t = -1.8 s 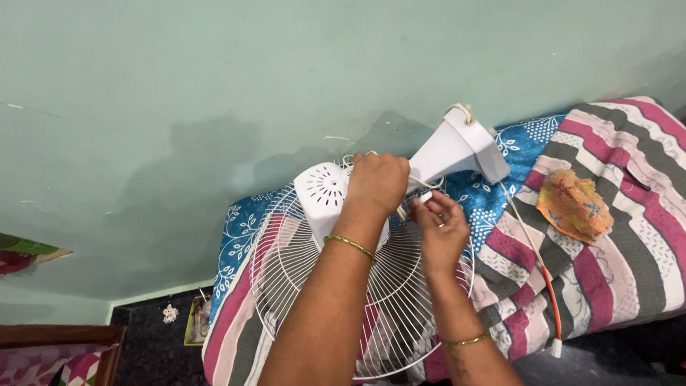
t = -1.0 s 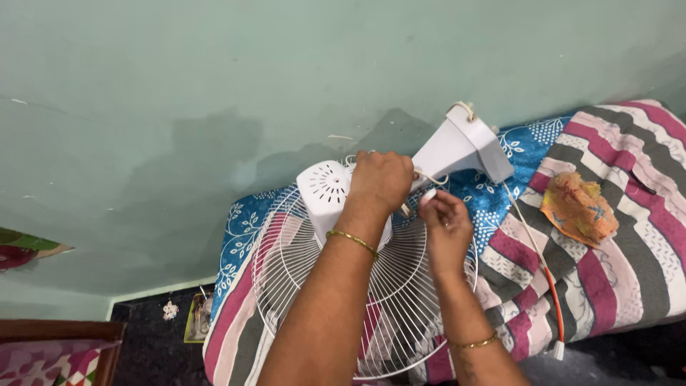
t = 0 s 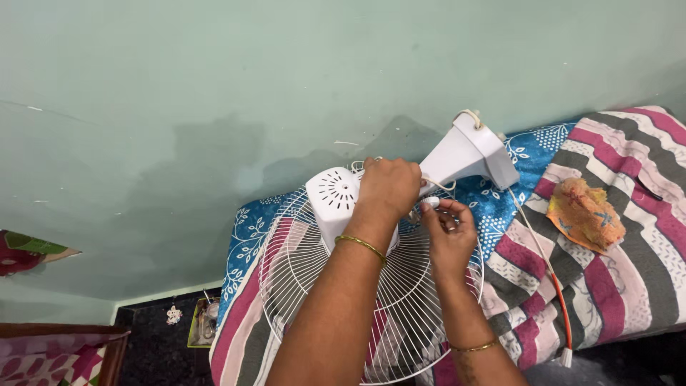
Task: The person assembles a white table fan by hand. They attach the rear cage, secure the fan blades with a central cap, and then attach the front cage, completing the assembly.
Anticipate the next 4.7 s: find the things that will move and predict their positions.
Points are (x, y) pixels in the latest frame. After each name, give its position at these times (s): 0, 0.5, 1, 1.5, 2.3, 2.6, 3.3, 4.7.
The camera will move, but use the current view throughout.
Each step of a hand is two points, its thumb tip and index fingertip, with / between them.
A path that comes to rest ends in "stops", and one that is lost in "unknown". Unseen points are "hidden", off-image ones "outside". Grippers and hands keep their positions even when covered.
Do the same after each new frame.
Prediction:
left hand: (420, 185)/(409, 183) (422, 181)/(410, 181) (421, 181)/(409, 180) (419, 183)/(406, 182) (418, 179)/(409, 180) (420, 181)/(409, 181) (422, 182)/(410, 181) (428, 208)/(405, 184)
right hand: (428, 207)/(439, 202) (445, 193)/(432, 211) (440, 194)/(430, 211) (426, 204)/(439, 195) (432, 202)/(421, 207) (427, 208)/(444, 194) (441, 201)/(446, 200) (422, 213)/(448, 197)

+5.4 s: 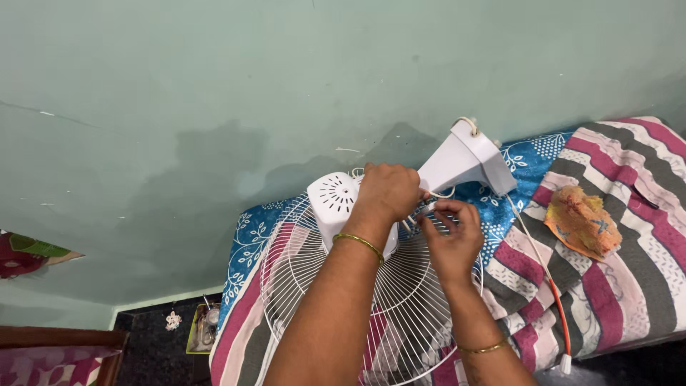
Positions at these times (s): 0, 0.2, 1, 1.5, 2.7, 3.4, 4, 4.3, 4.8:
right hand: (421, 217)/(437, 206) (445, 210)/(448, 208) (427, 215)/(450, 206) (443, 208)/(443, 211) (425, 216)/(441, 202) (441, 205)/(443, 206) (439, 206)/(433, 214) (422, 215)/(445, 198) (429, 215)/(450, 206)

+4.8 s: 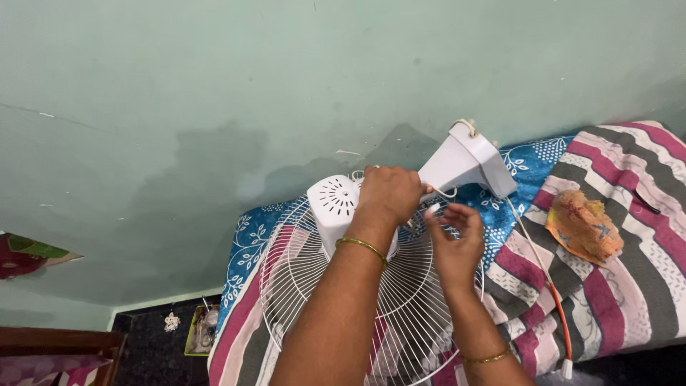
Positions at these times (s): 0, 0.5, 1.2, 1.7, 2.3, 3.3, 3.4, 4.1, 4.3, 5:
left hand: (430, 187)/(411, 192) (427, 201)/(406, 194) (413, 221)/(401, 197) (412, 222)/(402, 196) (418, 196)/(407, 194) stops
right hand: (427, 218)/(448, 209) (424, 219)/(435, 208) (434, 212)/(435, 207) (427, 216)/(439, 204) (424, 217)/(435, 205) (421, 225)/(442, 210) (439, 217)/(444, 214) (424, 218)/(438, 206) (441, 216)/(442, 215) (450, 208)/(438, 216)

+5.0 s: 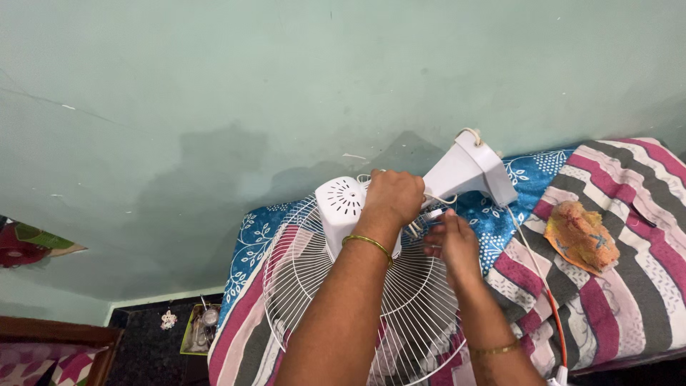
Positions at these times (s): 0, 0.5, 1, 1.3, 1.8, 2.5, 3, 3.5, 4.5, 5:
white table fan: (381, 257) (380, 256) (378, 256) (378, 258) (379, 257) (380, 258) (380, 249) (378, 253) (367, 274) (416, 276)
orange patterned cloth: (581, 237) (581, 237) (581, 237) (581, 237) (581, 237) (581, 237) (581, 237) (581, 237) (581, 237) (598, 234)
left hand: (419, 199)/(412, 196) (421, 200)/(412, 196) (421, 200)/(413, 198) (421, 200)/(413, 198) (420, 199)/(414, 197) (422, 198)/(415, 199) (423, 209)/(412, 201) (419, 204)/(413, 201) (418, 210)/(410, 209) (492, 224)/(465, 179)
right hand: (450, 214)/(436, 222) (445, 224)/(455, 213) (430, 228)/(447, 218) (440, 215)/(430, 225) (431, 225)/(445, 219) (442, 205)/(434, 215) (429, 211)/(438, 223) (428, 212)/(438, 221) (431, 220)/(422, 229) (533, 223)/(543, 205)

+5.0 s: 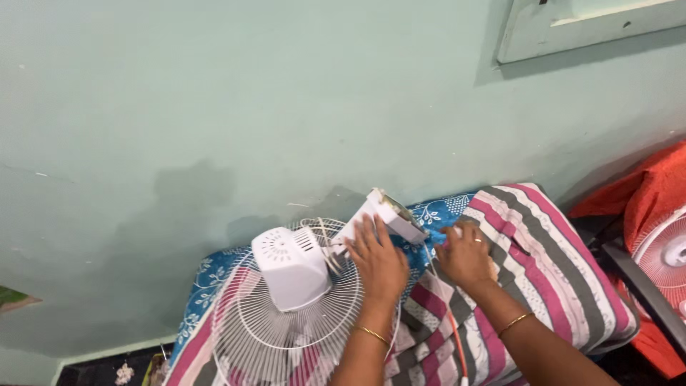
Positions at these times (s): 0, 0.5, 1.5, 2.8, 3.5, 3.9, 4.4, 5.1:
white table fan: (311, 289) (311, 289) (304, 284) (283, 230) (375, 226) (394, 201) (430, 201) (387, 231)
orange patterned cloth: (472, 252) (397, 225) (321, 232) (383, 180) (418, 250) (462, 94) (547, 115) (490, 191)
left hand: (398, 249)/(374, 215) (355, 251)/(337, 234) (316, 280)/(268, 263) (155, 167)/(172, 158) (407, 107)/(380, 112) (415, 68)/(388, 72) (304, 250)/(307, 249) (271, 245)/(268, 251)
right hand: (438, 247)/(445, 232) (403, 230)/(392, 207) (332, 224)/(332, 206) (405, 138)/(385, 131) (404, 214)/(394, 214) (440, 121)/(445, 79) (543, 123)/(518, 90) (492, 200)/(480, 186)

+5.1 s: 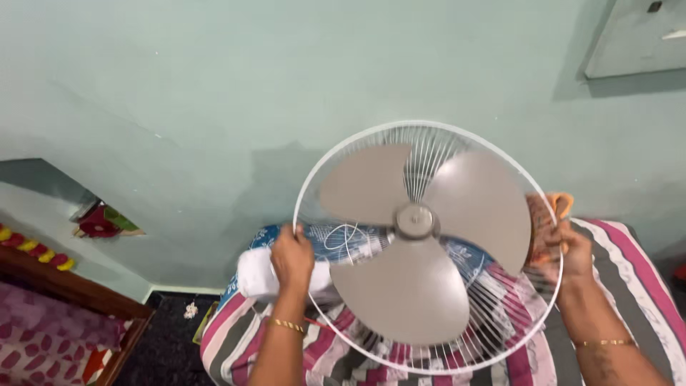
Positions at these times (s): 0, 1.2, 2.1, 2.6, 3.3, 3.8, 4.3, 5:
white table fan: (413, 241) (422, 264) (398, 260) stops
orange patterned cloth: (548, 225) (557, 246) (564, 295) (616, 272) (567, 257) (572, 276) stops
left hand: (300, 226)/(297, 231) (318, 235)/(315, 218) (405, 261)/(393, 227) (558, 323)/(560, 279) (621, 314)/(610, 274) outside outside outside
right hand: (553, 235)/(543, 215) (549, 238)/(553, 234) (559, 274)/(563, 290) (610, 254)/(614, 262) (575, 273)/(575, 249) outside outside outside

